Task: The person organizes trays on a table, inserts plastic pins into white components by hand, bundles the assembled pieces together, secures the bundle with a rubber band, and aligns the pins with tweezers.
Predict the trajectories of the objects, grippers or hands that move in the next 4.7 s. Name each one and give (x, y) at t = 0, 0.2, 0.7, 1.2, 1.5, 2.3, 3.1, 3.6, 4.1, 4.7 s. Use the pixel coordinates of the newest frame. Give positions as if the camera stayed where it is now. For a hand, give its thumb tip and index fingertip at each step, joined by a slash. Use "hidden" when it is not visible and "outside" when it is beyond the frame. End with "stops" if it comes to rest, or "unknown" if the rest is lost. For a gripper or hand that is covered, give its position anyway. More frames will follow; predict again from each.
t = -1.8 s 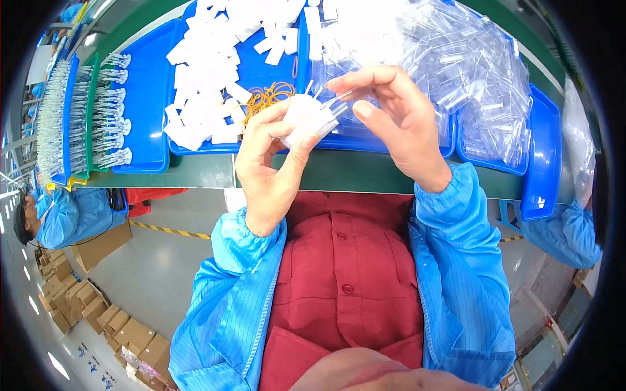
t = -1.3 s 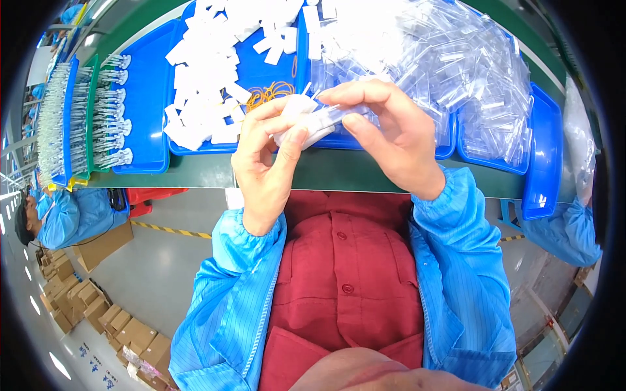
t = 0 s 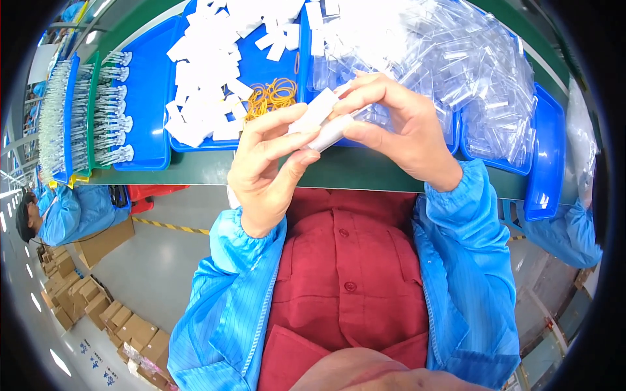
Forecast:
bundle of white components with pins: (321, 120) (325, 120) (318, 133) (299, 116) (296, 119) (315, 119) (312, 118) (334, 130) (324, 126) (333, 129)
clear plastic sleeve: hidden hidden hidden hidden hidden hidden (367, 155) (370, 98) (361, 102) (358, 109)
left hand: (314, 154)/(310, 128) (316, 159)/(300, 127) (325, 158)/(317, 124) (296, 131)/(288, 115) (297, 137)/(285, 115) (319, 141)/(306, 112) (316, 137)/(307, 116) (337, 145)/(333, 123) (325, 138)/(319, 119) (331, 144)/(325, 125)
right hand: (351, 128)/(343, 106) (356, 132)/(350, 108) (353, 146)/(346, 122) (372, 140)/(369, 134) (363, 142)/(360, 126) (354, 143)/(339, 130) (363, 127)/(346, 110) (396, 82)/(383, 57) (382, 95)/(373, 71) (367, 109)/(366, 88)

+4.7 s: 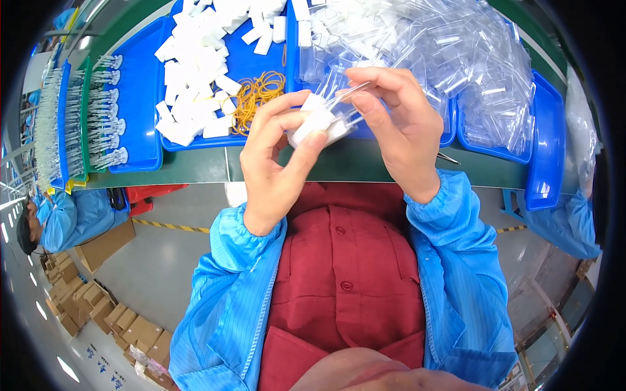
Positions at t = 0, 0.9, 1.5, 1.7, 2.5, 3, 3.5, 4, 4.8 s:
bundle of white components with pins: (322, 120) (329, 110) (326, 120) (324, 121) (336, 122) (283, 106) (294, 112) (313, 118) (329, 116)
clear plastic sleeve: (346, 98) (360, 91) hidden hidden hidden hidden hidden hidden hidden
clear plastic sleeve: hidden hidden hidden hidden hidden hidden hidden (368, 113) (361, 99)
left hand: (321, 136)/(314, 116) (323, 144)/(319, 106) (322, 161)/(305, 122) (323, 163)/(302, 113) (337, 154)/(327, 123) (290, 127)/(272, 102) (301, 135)/(286, 109) (313, 139)/(303, 114) (329, 137)/(323, 113)
right hand: (356, 98)/(354, 76) (369, 89)/(361, 66) (351, 117)/(352, 89) (347, 125)/(346, 95) (353, 140)/(354, 111) (421, 118)/(415, 96) (379, 111)/(378, 86) (371, 123)/(370, 103) (363, 89)/(360, 82)

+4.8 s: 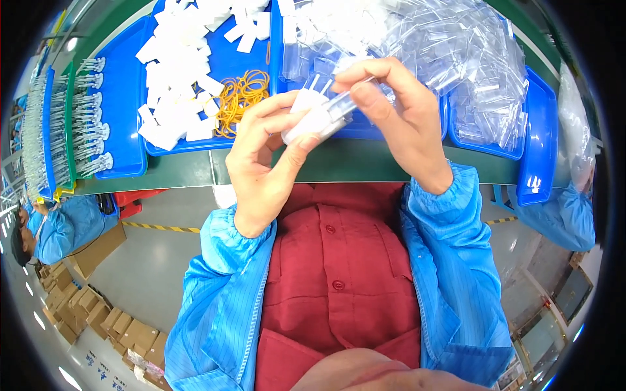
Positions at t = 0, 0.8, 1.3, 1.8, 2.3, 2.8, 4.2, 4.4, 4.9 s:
bundle of white components with pins: (315, 116) (313, 118) (335, 115) (330, 118) (296, 109) (258, 104) hidden (306, 112) (301, 112)
clear plastic sleeve: (349, 99) (340, 108) (370, 88) hidden hidden hidden hidden hidden hidden
clear plastic sleeve: hidden hidden hidden hidden hidden (305, 94) (345, 83) (343, 83) (338, 94)
left hand: (315, 138)/(309, 113) (315, 131)/(310, 114) (314, 145)/(309, 113) (317, 153)/(300, 114) (295, 141)/(278, 110) (265, 127)/(243, 104) unknown
right hand: (351, 89)/(348, 81) (342, 113)/(350, 94) (365, 105)/(366, 79) (351, 144)/(357, 107) (351, 122)/(348, 88) (321, 121)/(319, 115) (362, 87)/(348, 45) (360, 89)/(345, 49) (343, 102)/(332, 71)

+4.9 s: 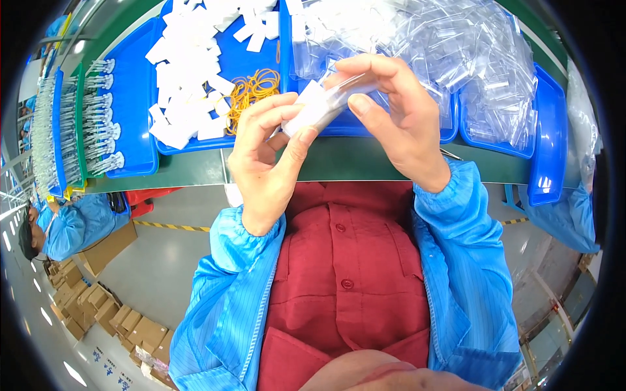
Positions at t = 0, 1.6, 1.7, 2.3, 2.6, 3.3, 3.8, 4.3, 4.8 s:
bundle of white components with pins: (312, 109) (326, 119) (325, 120) (288, 111) (291, 110) (301, 110) (299, 107) (316, 107) (295, 107)
left hand: (313, 131)/(301, 106) (312, 156)/(292, 129) (313, 156)/(290, 125) (295, 134)/(276, 109) (297, 132)/(277, 111) (313, 133)/(292, 106) (311, 128)/(287, 102) (325, 128)/(299, 102) (304, 123)/(288, 101)
right hand: (354, 99)/(343, 68) (346, 135)/(356, 102) (346, 135)/(356, 101) (384, 106)/(387, 74) (385, 114)/(387, 100) (374, 114)/(370, 105) (344, 118)/(337, 90) (323, 125)/(311, 91) (356, 122)/(351, 81)

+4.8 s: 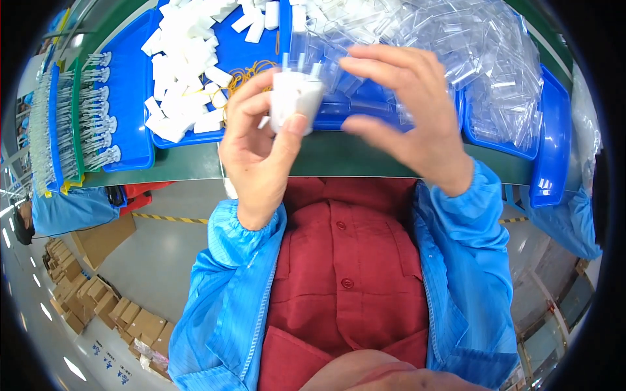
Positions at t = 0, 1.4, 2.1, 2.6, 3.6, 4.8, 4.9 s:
bundle of white components with pins: (295, 100) (325, 116) (324, 119) (321, 109) (331, 118) (322, 98) (325, 100)
clear plastic sleeve: hidden (356, 96) (356, 112) (353, 100) hidden hidden hidden
left hand: (305, 117)/(288, 94) (328, 135)/(320, 112) (324, 129)/(320, 118) (323, 130)/(314, 103) (323, 158)/(308, 129) (334, 131)/(313, 88) (340, 135)/(317, 88)
right hand: (359, 117)/(355, 74) (366, 105)/(342, 61) (356, 118)/(355, 94) (350, 107)/(339, 74) (352, 131)/(360, 100) (341, 135)/(334, 78) (343, 132)/(338, 75)

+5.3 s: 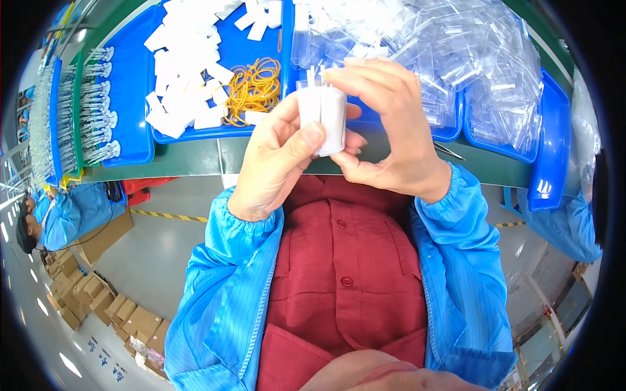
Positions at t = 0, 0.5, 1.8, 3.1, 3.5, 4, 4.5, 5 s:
bundle of white components with pins: (322, 117) (313, 136) (197, 145) (321, 179) (297, 211) (350, 181) (353, 196) (351, 172)
yellow rubber band: hidden hidden hidden (353, 179) (368, 178) (372, 210) (344, 210) (348, 185)
metal tweezers: (447, 151) (447, 151) (447, 151) (447, 151) (447, 151) (447, 151) (428, 160) (414, 167)
left hand: (323, 128)/(337, 92) (354, 159)/(357, 136) (223, 134)/(223, 120) (346, 203)/(333, 178) (350, 212)/(327, 176) (372, 195)/(345, 128) (376, 216)/(375, 159) (381, 194)/(380, 165)
right hand: (340, 146)/(331, 87) (335, 160)/(318, 122) (227, 71)/(227, 64) (361, 223)/(361, 161) (481, 170)/(420, 121) (353, 226)/(363, 156) (398, 188)/(401, 172) (425, 170)/(430, 161)

